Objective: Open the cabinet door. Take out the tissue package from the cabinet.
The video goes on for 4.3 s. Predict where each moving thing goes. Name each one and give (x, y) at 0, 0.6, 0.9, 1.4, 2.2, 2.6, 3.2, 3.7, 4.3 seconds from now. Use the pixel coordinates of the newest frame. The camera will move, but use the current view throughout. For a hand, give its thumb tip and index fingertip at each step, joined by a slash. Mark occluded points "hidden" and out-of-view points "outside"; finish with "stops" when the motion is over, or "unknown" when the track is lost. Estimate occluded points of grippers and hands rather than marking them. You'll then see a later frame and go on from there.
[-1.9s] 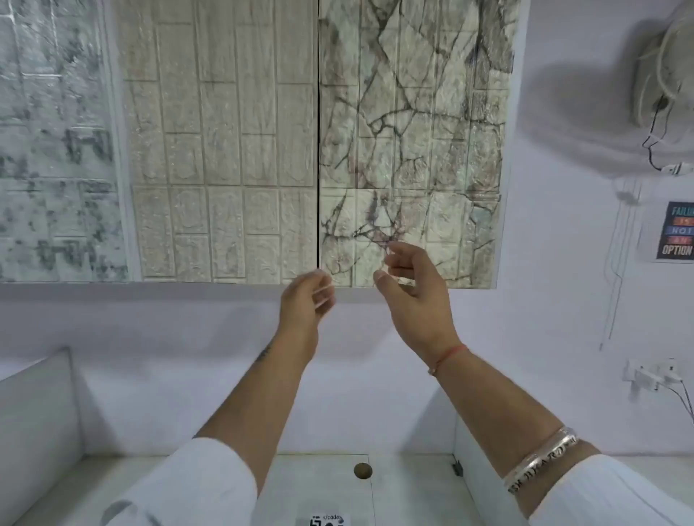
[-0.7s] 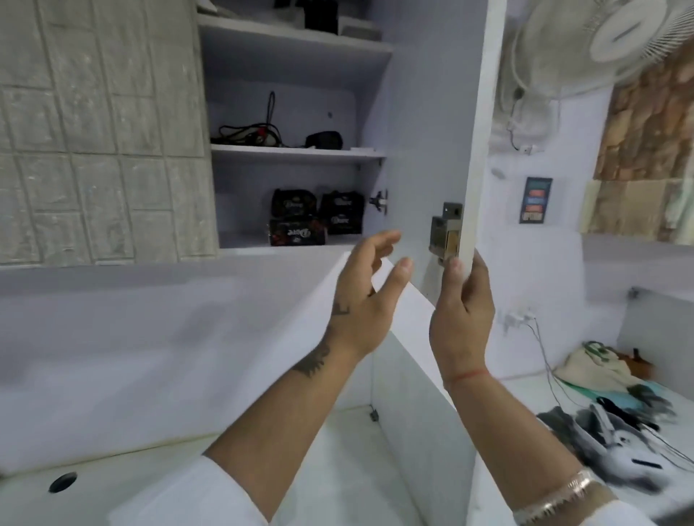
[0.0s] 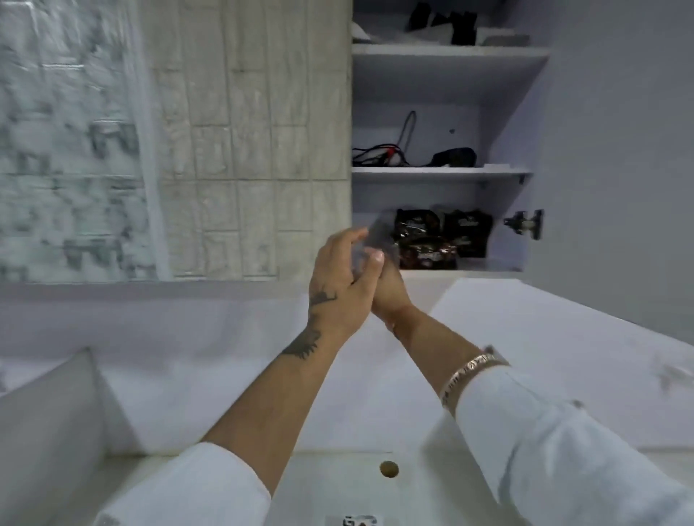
beige brick-patterned cabinet door: (252, 141) (236, 159) (105, 134) outside (173, 276) stops
black and clear Dove tissue wrapper: (427, 255) (427, 255) (427, 255) (427, 255) (418, 253) (414, 253) (314, 297) (288, 319) (299, 326)
stack of white tissues: hidden hidden hidden hidden hidden hidden (317, 280) (287, 310) (303, 315)
left hand: (369, 251)/(360, 230) (300, 251)/(282, 217) (123, 277)/(59, 223) outside (379, 257)/(377, 245) (396, 257)/(392, 263) (303, 309)/(311, 306) (276, 331)/(286, 313) (285, 332)/(296, 322)
right hand: (350, 263)/(352, 266) (319, 252)/(316, 265) (168, 263)/(170, 259) outside/(3, 254) (414, 249)/(454, 231) (415, 251)/(423, 245) (373, 272)/(381, 258) (299, 295)/(319, 264) (300, 325)/(312, 309)

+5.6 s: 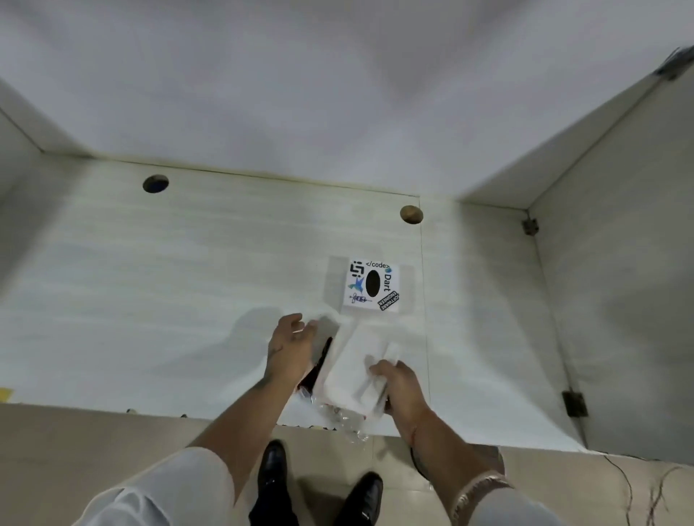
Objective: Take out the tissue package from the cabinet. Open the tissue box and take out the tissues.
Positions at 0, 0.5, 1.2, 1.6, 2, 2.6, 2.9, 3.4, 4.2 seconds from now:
black and clear Dove tissue wrapper: (334, 382) (315, 393) stops
stack of white tissues: (356, 369) (357, 385) stops
white tissue box with stickers: (372, 285) (370, 281) (435, 219) (414, 187) (426, 208) (416, 194) (451, 160) (477, 275) (412, 317)
gray square tissue box lid: hidden hidden (384, 224) (353, 185) (366, 202) (356, 191) (350, 175) (331, 229) (315, 305)
left hand: (312, 323)/(301, 317) (327, 287)/(327, 285) (378, 196)/(374, 203) (413, 131)/(414, 157) (439, 162)/(446, 176) (424, 134)/(421, 161) (373, 83)/(404, 130) (312, 211)/(326, 198) (332, 288)/(301, 291)
right hand: (367, 375)/(367, 376) (334, 303)/(370, 288) (458, 240)/(409, 227) (420, 225)/(413, 226) (409, 259)/(394, 256) (386, 245)/(391, 211) (427, 205)/(400, 204) (494, 282)/(460, 277) (428, 337)/(413, 332)

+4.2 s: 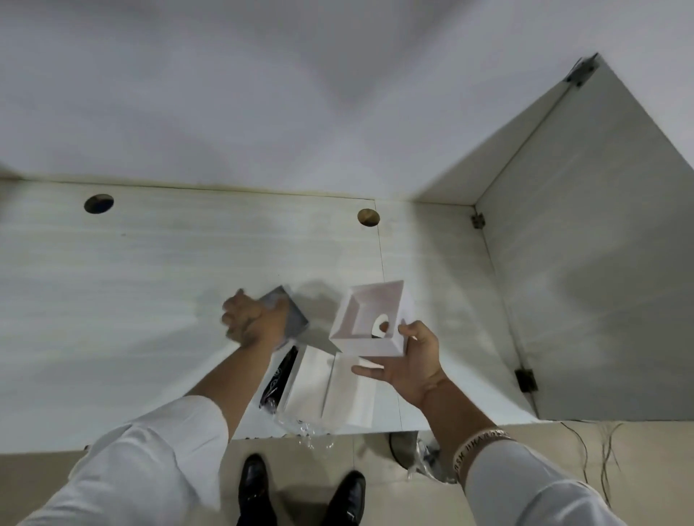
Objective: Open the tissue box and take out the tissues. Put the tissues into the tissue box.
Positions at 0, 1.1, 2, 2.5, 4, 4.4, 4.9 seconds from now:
stack of white tissues: (330, 388) (326, 389) (325, 393) (336, 333) (365, 295) (369, 305) (363, 294)
white tissue box with stickers: (371, 319) (362, 304) stops
left hand: (295, 297)/(265, 303) (342, 293)/(326, 293) (323, 393)/(289, 372) (338, 358)/(327, 328) (359, 277)/(344, 263) (364, 289)/(346, 255) (348, 288)/(331, 274)
right hand: (389, 336)/(375, 333) (343, 382)/(345, 350) (316, 367)/(317, 351) (335, 359)/(332, 336) (367, 290)/(369, 279) (369, 289)/(383, 264) (368, 292)/(370, 290)

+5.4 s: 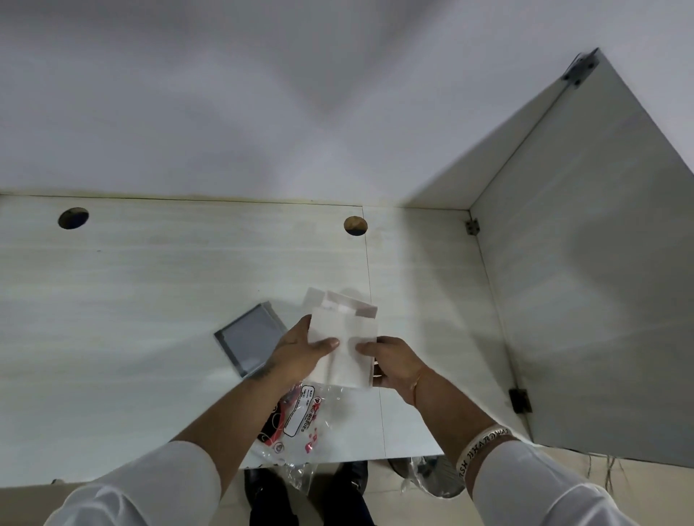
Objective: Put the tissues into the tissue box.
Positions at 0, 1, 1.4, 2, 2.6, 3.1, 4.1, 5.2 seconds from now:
stack of white tissues: (342, 348) (345, 324) (342, 322) (340, 319) (339, 322) (340, 328) (329, 324) (330, 323)
left hand: (338, 336)/(327, 319) (324, 318)/(321, 303) (319, 319)/(320, 295) (324, 324)/(317, 296) (318, 353)/(331, 314) (328, 345)/(348, 304) (309, 335)/(336, 308) (306, 329)/(310, 302)
right hand: (358, 347)/(355, 345) (365, 310)/(364, 321) (361, 310)/(368, 313) (363, 313)/(357, 301) (355, 311)/(352, 306) (358, 311)/(358, 311) (340, 347)/(343, 320) (338, 347)/(347, 322)

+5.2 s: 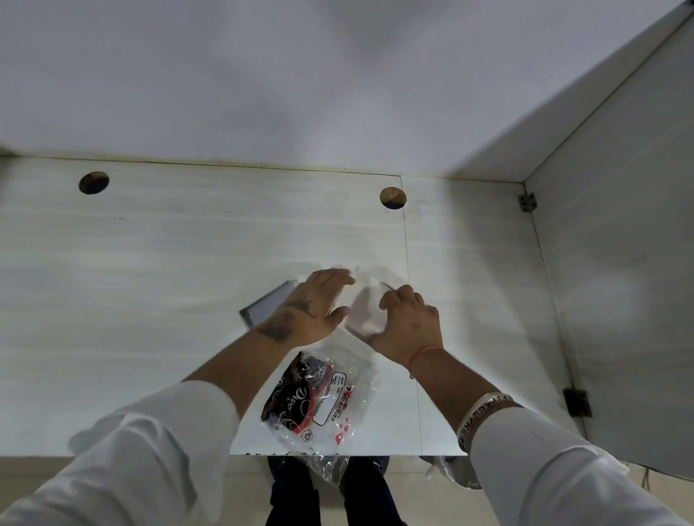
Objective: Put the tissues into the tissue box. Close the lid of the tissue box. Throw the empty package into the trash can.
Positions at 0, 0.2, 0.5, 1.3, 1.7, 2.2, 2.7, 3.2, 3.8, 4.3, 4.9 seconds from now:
black and clear Dove tissue wrapper: (319, 401) (319, 401) (319, 401) (319, 401) (319, 401) (319, 401) (319, 401) (319, 401) (319, 401) (312, 417) (291, 239)
gray square tissue box lid: (268, 306) (281, 312) (282, 274) (371, 311) (372, 306) (371, 304) (374, 299) (367, 308) (368, 309) (363, 316) (363, 316)
left hand: (339, 312)/(344, 281) (303, 340)/(290, 314) (282, 295)/(277, 287) (340, 289)/(340, 309) (341, 286)/(340, 298) (341, 280)/(346, 283) (348, 284)/(351, 270) (347, 272)/(349, 265) (343, 264)/(339, 247) (295, 305)/(296, 306) (306, 245)/(290, 203)
right hand: (373, 332)/(384, 305) (366, 314)/(375, 296) (346, 302)/(354, 284) (405, 298)/(416, 295) (406, 296)/(409, 291) (398, 297)/(403, 292) (405, 289)/(410, 285) (401, 288)/(401, 295) (393, 288)/(401, 281) (317, 423)/(302, 412) (369, 223)/(350, 224)

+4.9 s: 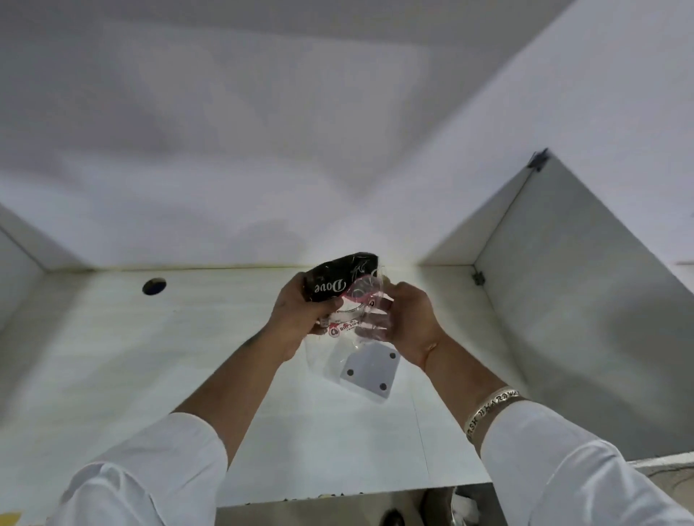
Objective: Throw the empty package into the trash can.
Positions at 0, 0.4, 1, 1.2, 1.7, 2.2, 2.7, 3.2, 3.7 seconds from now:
black and clear Dove tissue wrapper: (345, 295) (379, 306) (405, 356) (437, 356) (533, 446) (494, 426) (443, 376) (440, 382) (501, 485)
white tissue box with stickers: (368, 377) (368, 377) (368, 377) (368, 377) (368, 377) (374, 371) (386, 361) (379, 376) (397, 386)
gray square tissue box lid: (370, 367) (370, 367) (370, 367) (370, 367) (370, 367) (375, 363) (370, 350) hidden hidden
left hand: (342, 304)/(330, 283) (333, 310)/(344, 302) (412, 353)/(415, 348) (435, 353)/(451, 343) (510, 430)/(542, 432) (436, 396)/(408, 371) (387, 362)/(379, 357) (372, 369)/(360, 374) (491, 464)/(480, 443)
right hand: (375, 290)/(364, 293) (407, 313)/(391, 299) (434, 326)/(437, 301) (447, 345)/(455, 328) (548, 438)/(539, 417) (509, 430)/(508, 417) (456, 385)/(460, 373) (453, 390)/(458, 378) (518, 512)/(524, 513)

